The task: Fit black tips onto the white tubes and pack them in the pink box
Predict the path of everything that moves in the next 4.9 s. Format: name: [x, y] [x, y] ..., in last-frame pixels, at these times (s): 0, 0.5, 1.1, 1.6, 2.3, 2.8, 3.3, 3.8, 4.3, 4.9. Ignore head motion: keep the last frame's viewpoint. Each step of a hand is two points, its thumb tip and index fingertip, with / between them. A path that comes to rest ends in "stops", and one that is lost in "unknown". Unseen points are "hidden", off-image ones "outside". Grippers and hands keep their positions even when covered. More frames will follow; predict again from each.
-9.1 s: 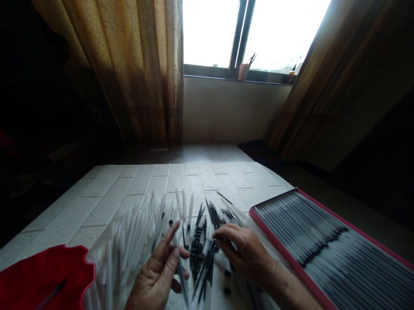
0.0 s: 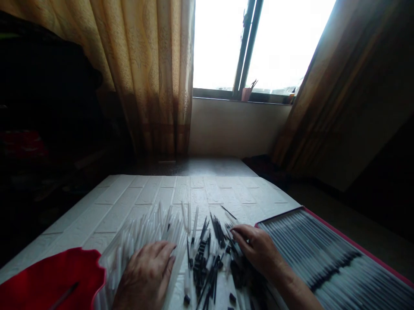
translucent white tube: hidden hidden [187, 256] hidden hidden [188, 252] [191, 257] [193, 259] [193, 260] [199, 271]
thin black pen refill: hidden hidden hidden hidden hidden [224, 261] [235, 254] [238, 245] [238, 245] [215, 260]
left hand: [171, 258]/[176, 247] [164, 261]/[172, 245] [179, 263]/[186, 252] [182, 270]/[192, 248] [183, 269]/[193, 259] [182, 268]/[189, 248] [186, 268]/[190, 257] [188, 270]/[192, 257] [188, 272]/[193, 259] [194, 280]/[200, 268]
right hand: [233, 232]/[228, 235] [230, 237]/[227, 243] [230, 238]/[228, 244] [229, 239]/[226, 244] [228, 264]/[219, 266] [231, 260]/[226, 267] [242, 258]/[235, 257] [245, 242]/[235, 243] [243, 243]/[235, 243] [221, 271]/[209, 252]

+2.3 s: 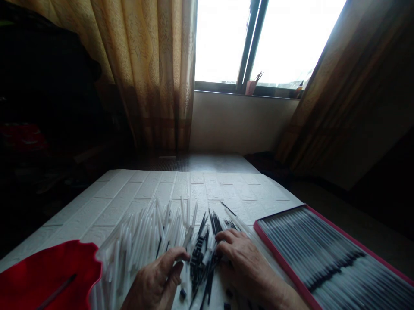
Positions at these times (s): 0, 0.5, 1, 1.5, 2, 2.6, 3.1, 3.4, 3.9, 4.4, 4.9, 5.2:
translucent white tube: hidden [184, 248] [187, 253] [189, 256] [189, 257] [194, 268] [192, 264] [193, 264] [192, 263] [193, 263] [196, 266] [196, 268]
thin black pen refill: hidden [221, 257] [232, 252] [235, 243] [236, 243] [211, 257] hidden hidden hidden hidden hidden hidden
small black tip: hidden hidden hidden hidden hidden hidden hidden hidden [215, 254] [217, 246] [215, 256] [214, 259]
left hand: [179, 265]/[189, 256] [178, 263]/[186, 244] [181, 264]/[187, 253] [183, 266]/[189, 253] [183, 268]/[189, 255] [189, 277]/[196, 265] [185, 277]/[191, 261] [185, 277]/[192, 262] [185, 275]/[190, 261] [186, 275]/[192, 263] [188, 275]/[195, 265] [188, 276]/[195, 266]
right hand: [225, 261]/[217, 262] [228, 256]/[223, 263] [239, 257]/[231, 255] [242, 241]/[233, 240] [240, 241]/[232, 241] [217, 268]/[206, 249] [224, 261]/[216, 255] [224, 261]/[218, 262] [221, 258]/[216, 256] [221, 251]/[212, 249] [219, 261]/[215, 259] [218, 264]/[214, 263]

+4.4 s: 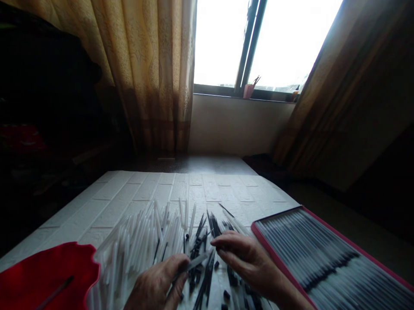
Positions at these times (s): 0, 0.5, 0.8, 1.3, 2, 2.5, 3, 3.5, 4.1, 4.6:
small black tip: [215, 247] [213, 257] [212, 260] stops
right hand: [219, 252]/[210, 250] [216, 262]/[213, 260] [216, 265]/[212, 263] [213, 262]/[211, 265] [213, 260]/[212, 267] [214, 264]/[213, 267] [217, 264]/[215, 267] [217, 267]/[215, 267] [216, 269]/[212, 265] [217, 265]/[218, 269]

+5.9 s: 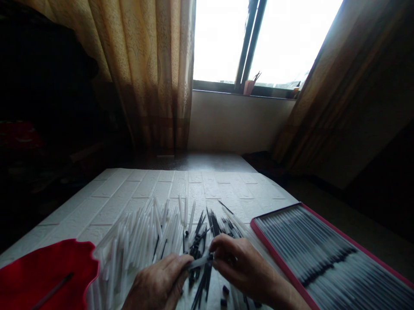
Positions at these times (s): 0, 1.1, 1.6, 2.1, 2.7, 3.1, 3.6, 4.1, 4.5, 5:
translucent white tube: [193, 264] [194, 264] [194, 264] [194, 264] [194, 265] [193, 264] [193, 264] [194, 263] [191, 262] [179, 263]
small black tip: [211, 257] [210, 257] [211, 257] [211, 257] [211, 257] [210, 256] [211, 256] [211, 255] [213, 249] [205, 244]
right hand: [216, 264]/[210, 258] [214, 260]/[214, 266] [215, 261]/[214, 266] [215, 263]/[212, 262] [216, 263]/[211, 262] [214, 262]/[213, 266] [216, 263]/[211, 262] [216, 261]/[212, 264] [216, 250]/[214, 252] [216, 245]/[209, 245]

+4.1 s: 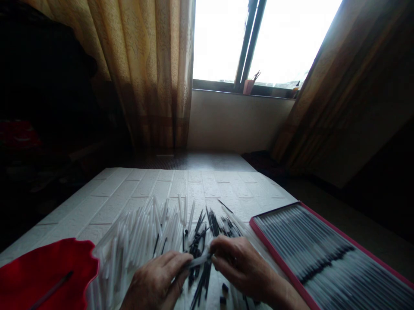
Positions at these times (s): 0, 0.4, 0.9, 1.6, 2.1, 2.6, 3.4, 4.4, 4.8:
translucent white tube: [193, 262] [191, 260] [179, 262] [184, 253] [185, 255] [188, 257] [191, 266] [192, 270] [193, 270]
small black tip: [211, 253] [212, 248] [205, 242] [196, 236] [200, 242] [203, 244] hidden hidden hidden
clear pen cap: hidden hidden hidden hidden [225, 223] [211, 237] [208, 256] [209, 260] [209, 261]
left hand: [185, 269]/[193, 261] [183, 268]/[190, 260] [182, 267]/[189, 257] [174, 264]/[186, 238] [180, 266]/[187, 252] [181, 267]/[190, 255] [183, 273]/[197, 268] [184, 276]/[196, 276] [185, 277]/[198, 277]
right hand: [215, 259]/[212, 262] [216, 248]/[214, 250] [216, 244]/[209, 244] [214, 244]/[210, 242] [220, 226]/[215, 219] [213, 233]/[211, 235] [206, 258]/[202, 263] [208, 263]/[206, 276] [208, 263]/[205, 277]

